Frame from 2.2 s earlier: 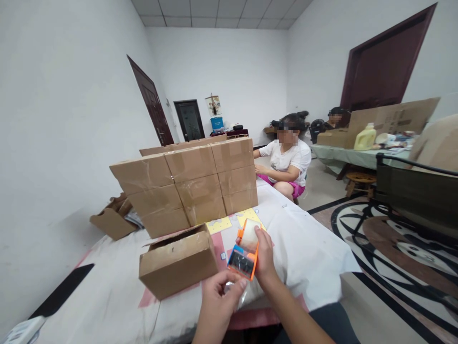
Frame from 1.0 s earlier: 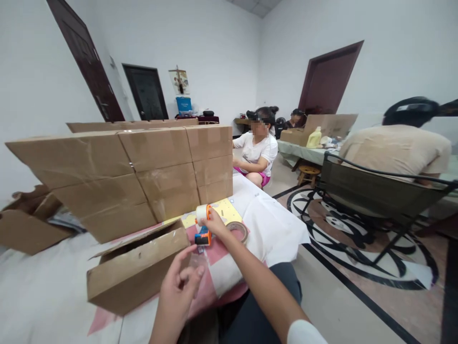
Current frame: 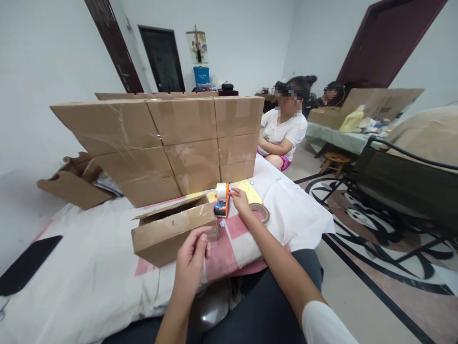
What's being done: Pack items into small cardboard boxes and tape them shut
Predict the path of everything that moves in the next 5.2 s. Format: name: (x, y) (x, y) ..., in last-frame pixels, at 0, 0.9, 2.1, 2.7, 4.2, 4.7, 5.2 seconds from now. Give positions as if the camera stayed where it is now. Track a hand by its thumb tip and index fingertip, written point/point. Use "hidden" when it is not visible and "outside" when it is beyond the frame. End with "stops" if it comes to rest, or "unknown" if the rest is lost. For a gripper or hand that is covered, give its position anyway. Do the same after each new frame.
small cardboard box with barcode: (174, 231) (185, 225) (188, 227) (180, 228) (287, 177) (272, 168) (272, 168)
strip of clear tape: (212, 236) (183, 210) (175, 213) (170, 214) hidden hidden hidden
left hand: (205, 236)/(210, 232) (166, 225)/(174, 216) (185, 234)/(192, 224) (184, 236)/(191, 222) (155, 230)/(161, 232) (67, 210)/(38, 214) (64, 191)/(65, 190)
right hand: (231, 194)/(229, 190) (183, 204)/(184, 209) (225, 188)/(229, 180) (221, 237)/(212, 204) (277, 192)/(311, 182) (204, 182)/(208, 179) (107, 194)/(111, 180)

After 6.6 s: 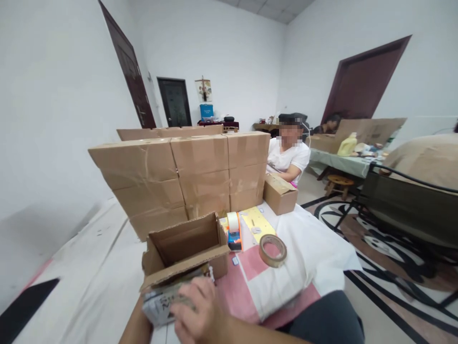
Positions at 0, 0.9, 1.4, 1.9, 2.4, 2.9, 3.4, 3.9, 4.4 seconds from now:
small cardboard box with notched flaps: hidden (191, 264) (185, 265) (179, 265) (178, 265) (183, 264) (189, 266) (198, 266) (208, 261)
silver Super Meal pouch: (172, 298) (179, 220) (184, 255) (189, 251) (189, 251) hidden hidden hidden hidden
right hand: (176, 319)/(172, 304) (200, 216)/(201, 219) (195, 245)/(195, 248) (195, 230)/(192, 224) (225, 236)/(216, 237) (216, 246)/(220, 222) (218, 246)/(216, 222) (235, 227)/(238, 216) (235, 229)/(235, 229)

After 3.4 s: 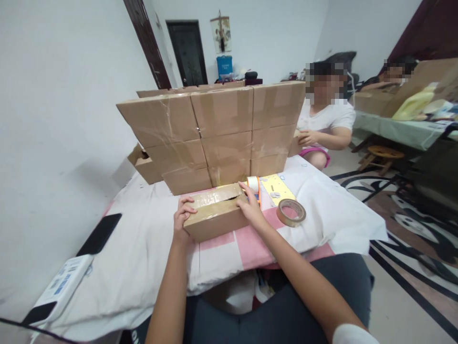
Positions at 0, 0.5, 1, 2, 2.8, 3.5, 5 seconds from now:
orange and blue tape dispenser: (253, 188) (256, 194) (258, 200) (272, 223) (289, 211) (290, 207) (297, 226)
small cardboard box with notched flaps: (215, 213) (219, 213) (226, 211) (222, 220) stops
strip of clear tape: hidden hidden hidden hidden hidden (307, 265) (296, 300)
left hand: (189, 214)/(195, 214) (187, 215)/(197, 211) (220, 217)/(216, 207) (265, 220)/(248, 190) (300, 241)/(298, 246) (309, 252)/(301, 274) (295, 276)/(285, 286)
right hand: (239, 203)/(237, 182) (256, 188)/(259, 180) (255, 191)/(255, 191) (280, 216)/(260, 210) (309, 206)/(291, 209) (316, 189)/(301, 192) (320, 206)/(291, 218)

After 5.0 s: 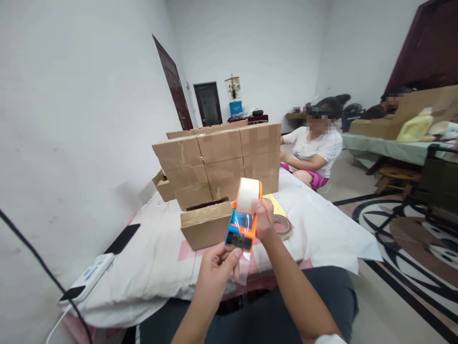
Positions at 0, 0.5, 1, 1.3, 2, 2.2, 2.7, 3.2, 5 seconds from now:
orange and blue tape dispenser: (245, 215) (243, 219) (244, 223) (248, 220) (249, 223) (251, 223) (250, 226) (253, 222) (242, 233)
strip of clear tape: (242, 267) (239, 260) (236, 267) (239, 264) (236, 259) (240, 258) (243, 261) (237, 258) (233, 259)
right hand: (253, 199)/(243, 210) (255, 199)/(250, 213) (255, 199)/(254, 216) (254, 195)/(258, 214) (257, 199)/(259, 216) (260, 199)/(261, 217) (260, 199)/(261, 217) (261, 204)/(264, 221) (245, 207)/(244, 216)

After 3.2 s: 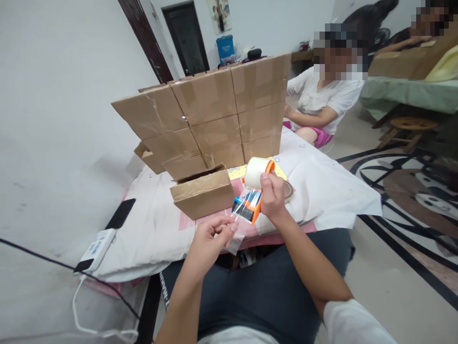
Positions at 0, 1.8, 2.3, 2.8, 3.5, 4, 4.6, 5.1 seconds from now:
orange and blue tape dispenser: (253, 190) (240, 201) (267, 171) (250, 178) stops
small cardboard box with notched flaps: (203, 192) (203, 192) (203, 192) (203, 192) (204, 195) (212, 195) (210, 193) (204, 195)
strip of clear tape: (237, 234) (233, 233) (241, 229) (210, 213) (192, 199) (207, 180) (206, 180) (210, 179)
left hand: (236, 224)/(236, 228) (232, 222)/(235, 231) (237, 222)/(240, 227) (209, 215)/(210, 207) (182, 192)/(180, 176) (198, 193)/(199, 185) (205, 197)/(200, 182) (213, 194)/(217, 183)
right hand: (263, 173)/(266, 193) (243, 177)/(243, 186) (270, 152)/(263, 157) unknown

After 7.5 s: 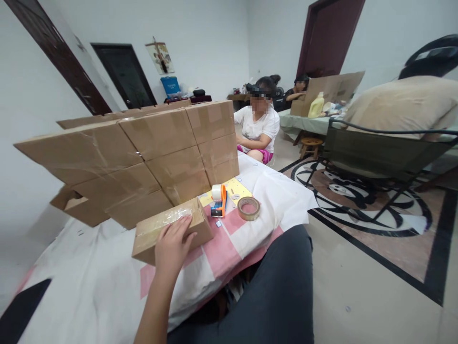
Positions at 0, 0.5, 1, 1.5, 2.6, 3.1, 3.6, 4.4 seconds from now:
small cardboard box with notched flaps: (172, 231) (172, 229) (171, 226) (176, 222) (173, 227) (173, 226) (176, 224) (172, 229)
small blue and white sticker: (218, 225) (218, 225) (218, 225) (218, 225) (201, 236) (199, 236) (199, 234) (198, 243)
left hand: (192, 230)/(193, 217) (193, 229)/(193, 216) (192, 228)/(193, 215) (193, 227)/(193, 214) (182, 242)/(184, 228) (182, 243)/(183, 229) (201, 243)/(188, 225) (204, 235)/(185, 223)

